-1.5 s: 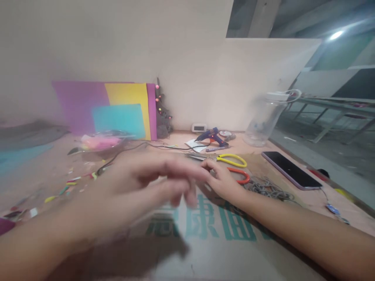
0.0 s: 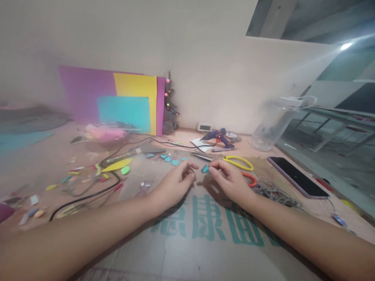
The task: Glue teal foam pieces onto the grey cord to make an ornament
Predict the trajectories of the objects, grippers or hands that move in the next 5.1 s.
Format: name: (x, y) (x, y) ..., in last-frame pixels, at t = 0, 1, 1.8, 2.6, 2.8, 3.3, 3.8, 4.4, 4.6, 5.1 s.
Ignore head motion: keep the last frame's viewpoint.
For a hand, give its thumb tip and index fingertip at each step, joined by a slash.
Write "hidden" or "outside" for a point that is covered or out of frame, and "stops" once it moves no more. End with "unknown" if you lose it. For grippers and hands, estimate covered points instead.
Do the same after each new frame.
teal foam piece on a short grey cord: (205, 169) (201, 173) (199, 168) (199, 167) (199, 168) (199, 167) (196, 165) stops
dark blue hot glue gun: (217, 137) (217, 137) (217, 137) (217, 137) (216, 135) (226, 128) (237, 169) (232, 175) stops
left hand: (196, 173)/(198, 169) (200, 171)/(197, 180) (198, 168)/(196, 172) (199, 168)/(195, 173) (199, 168)/(195, 173) (198, 167)/(194, 172) (197, 164)/(192, 170) stops
right hand: (210, 169)/(210, 172) (207, 172)/(207, 175) (215, 166)/(218, 163) (226, 142)/(227, 138) (217, 143)/(219, 140) (222, 136)/(222, 138) (225, 175)/(224, 173) (220, 180)/(227, 180) stops

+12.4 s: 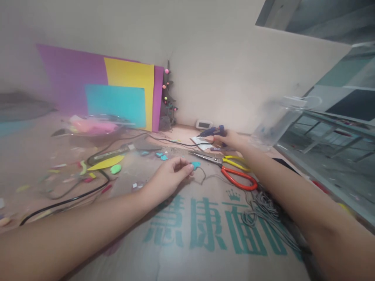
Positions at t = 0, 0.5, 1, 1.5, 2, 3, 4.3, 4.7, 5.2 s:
teal foam piece on a short grey cord: (196, 165) (196, 163) (196, 162) (203, 176) (206, 182) (200, 172) (203, 177) (202, 173) (201, 174)
left hand: (196, 166)/(190, 171) (196, 166)/(190, 170) (199, 165)/(191, 169) (202, 176)/(196, 180) (204, 184)/(202, 189) (200, 171)/(195, 178) (201, 177)/(195, 183) (201, 173)/(195, 179) (203, 178)/(196, 181)
right hand: (215, 138)/(216, 137) (228, 143)/(228, 151) (206, 180)/(196, 170) (213, 167)/(207, 165) (212, 170)/(211, 176) (210, 171)/(205, 176) (209, 172)/(210, 174) (207, 172)/(202, 180) (206, 177)/(205, 176)

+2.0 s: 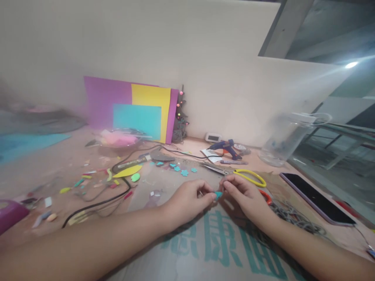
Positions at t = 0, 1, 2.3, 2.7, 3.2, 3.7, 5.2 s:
teal foam piece on a short grey cord: (219, 194) (212, 184) (215, 190) (214, 186) (214, 187) (213, 186) (213, 190)
left hand: (216, 196)/(215, 201) (213, 184)/(207, 190) (214, 189)/(208, 195) (214, 186)/(208, 191) (215, 191)/(209, 194) (214, 191)/(208, 194) (214, 196)/(207, 201)
right hand: (224, 183)/(223, 189) (222, 184)/(217, 188) (221, 185)/(222, 187) (219, 185)/(214, 192) (218, 189)/(217, 189) (217, 191)/(215, 188) (219, 193)/(219, 190)

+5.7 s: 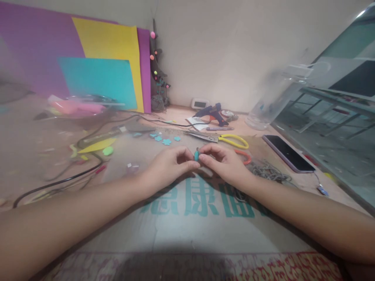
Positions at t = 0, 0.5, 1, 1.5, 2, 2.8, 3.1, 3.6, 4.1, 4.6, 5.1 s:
teal foam piece on a short grey cord: (196, 156) (194, 165) (195, 161) (197, 159) (198, 158) (197, 161) (197, 159) (197, 162) (198, 159) (199, 155) (199, 154)
left hand: (198, 163)/(191, 164) (195, 157)/(197, 159) (194, 151)/(189, 156) (195, 157)/(191, 161) (196, 159)/(192, 163) (198, 157)/(197, 162) (195, 153)/(194, 165) (198, 157)/(195, 163) (196, 154)/(193, 162) (193, 147)/(195, 152) (188, 147)/(188, 144)
right hand: (199, 157)/(199, 156) (196, 167)/(196, 168) (199, 163)/(200, 166) (200, 159)/(202, 164) (201, 157)/(203, 161) (200, 160)/(201, 163) (201, 159)/(202, 163) (200, 162)/(201, 165) (198, 162)/(199, 162) (202, 158)/(205, 163) (202, 156)/(206, 162)

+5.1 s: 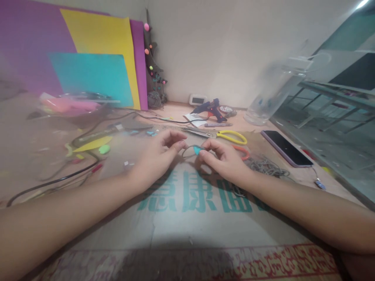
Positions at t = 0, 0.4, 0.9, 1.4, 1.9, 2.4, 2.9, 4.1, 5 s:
left hand: (185, 143)/(185, 140) (176, 136)/(179, 133) (192, 153)/(189, 157) (194, 154)/(189, 160) (191, 156)/(188, 161) (189, 156)/(186, 158) (192, 159)/(190, 159) (193, 155)/(190, 162) (194, 151)/(194, 160)
right hand: (199, 152)/(204, 158) (198, 155)/(203, 159) (197, 154)/(202, 156) (197, 157)/(198, 149) (198, 159)/(195, 156) (198, 152)/(199, 153) (198, 153)/(201, 153) (198, 153)/(202, 154) (199, 155)/(201, 157)

